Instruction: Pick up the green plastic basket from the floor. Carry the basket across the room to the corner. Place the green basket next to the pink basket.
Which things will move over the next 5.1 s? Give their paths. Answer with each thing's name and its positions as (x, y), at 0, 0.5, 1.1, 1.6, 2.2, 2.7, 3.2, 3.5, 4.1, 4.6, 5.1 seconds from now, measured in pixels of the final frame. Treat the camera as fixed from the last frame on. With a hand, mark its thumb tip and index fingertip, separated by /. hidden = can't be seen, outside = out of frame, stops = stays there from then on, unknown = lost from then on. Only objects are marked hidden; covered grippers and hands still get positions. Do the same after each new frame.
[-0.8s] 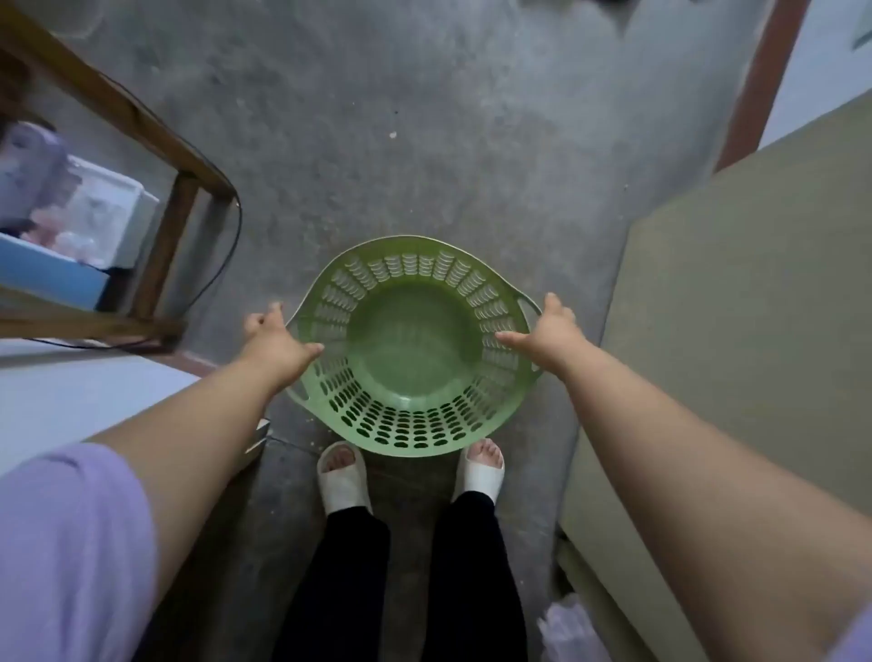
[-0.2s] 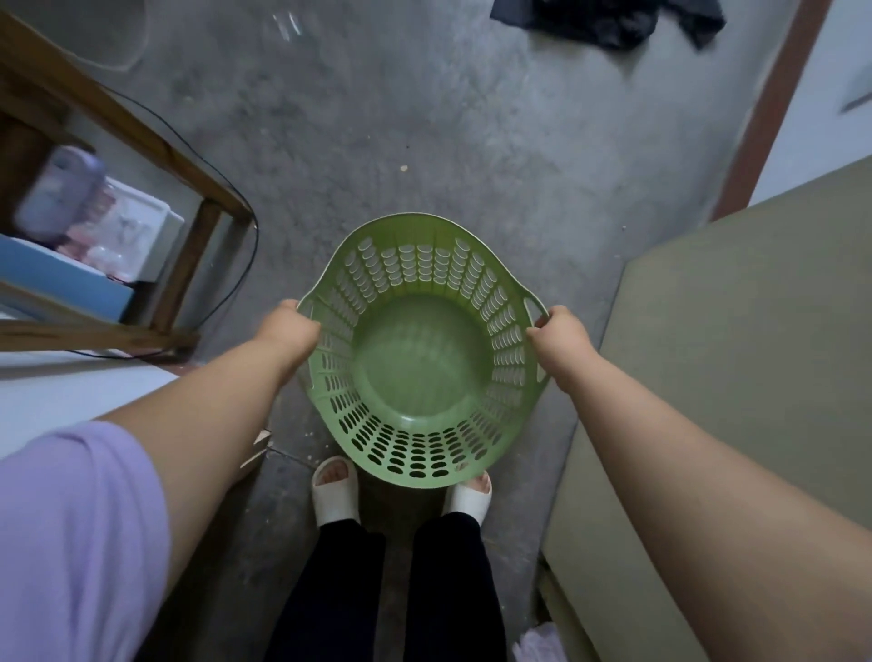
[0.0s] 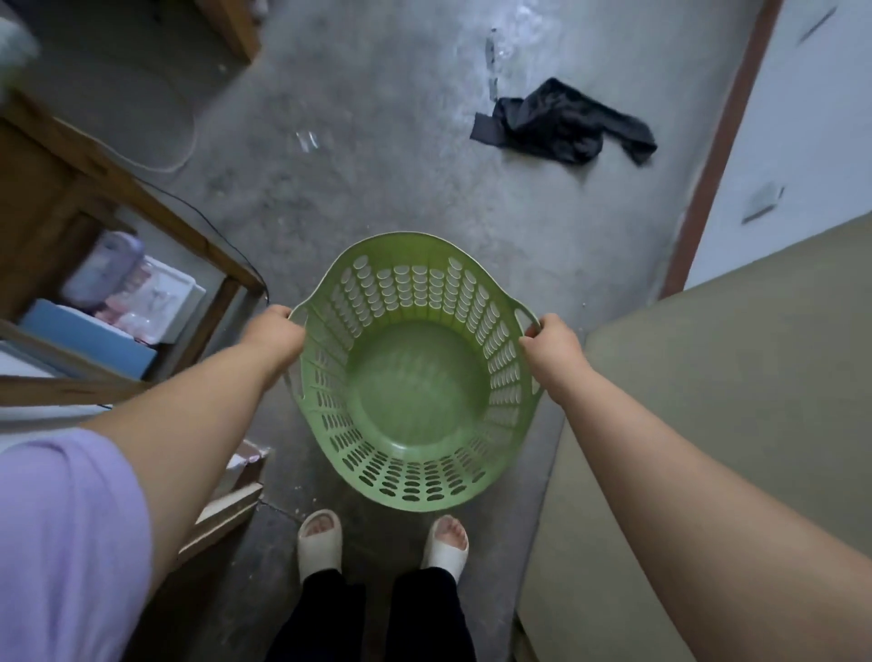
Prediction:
green plastic basket: (416, 373) (448, 66) outside outside outside outside outside outside outside outside outside
left hand: (302, 331)/(307, 327) outside outside outside outside outside outside outside outside outside outside
right hand: (529, 339)/(528, 335) outside outside outside outside outside outside outside outside outside outside

